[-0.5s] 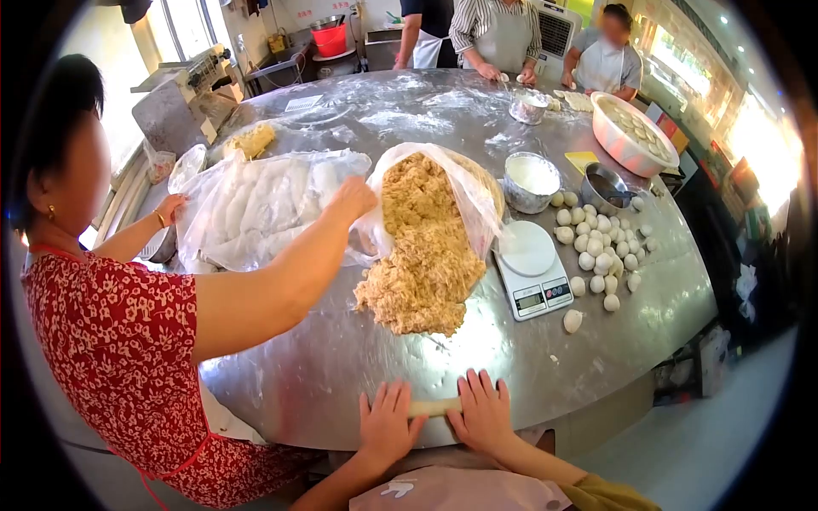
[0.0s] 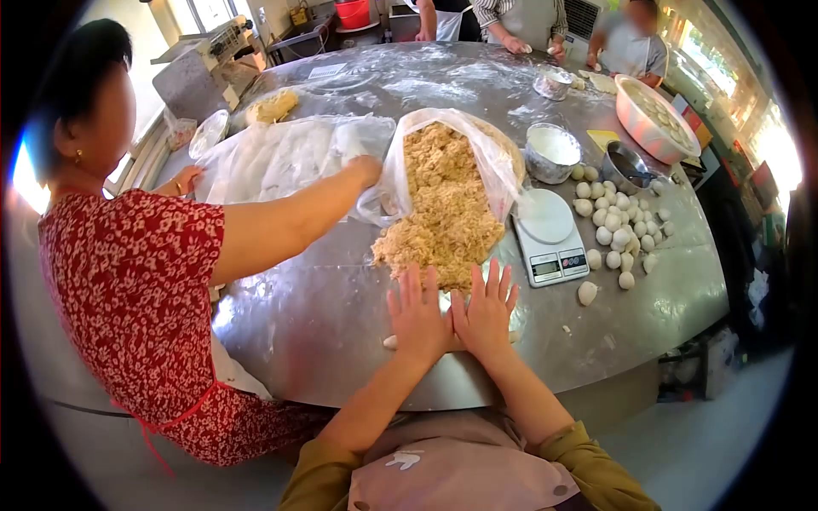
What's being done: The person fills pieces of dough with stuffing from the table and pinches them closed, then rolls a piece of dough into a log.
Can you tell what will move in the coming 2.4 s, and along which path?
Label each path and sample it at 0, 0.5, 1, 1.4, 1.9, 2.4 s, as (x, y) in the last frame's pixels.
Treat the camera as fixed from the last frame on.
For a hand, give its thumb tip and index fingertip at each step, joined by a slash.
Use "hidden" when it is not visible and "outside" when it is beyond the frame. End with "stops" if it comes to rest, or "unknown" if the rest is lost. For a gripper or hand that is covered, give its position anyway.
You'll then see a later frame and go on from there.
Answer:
pale dough log: (452, 341) (454, 360) (453, 346) (454, 350) (455, 343) (455, 333)
left hand: (449, 308)/(428, 273) (452, 361)/(442, 327) (451, 347)/(439, 309) (449, 346)/(435, 310) (438, 328)/(417, 300) (432, 308)/(405, 278)
right hand: (454, 299)/(477, 269) (451, 357)/(465, 327) (452, 341)/(464, 312) (455, 341)/(471, 312) (433, 331)/(444, 301) (437, 312)/(461, 282)

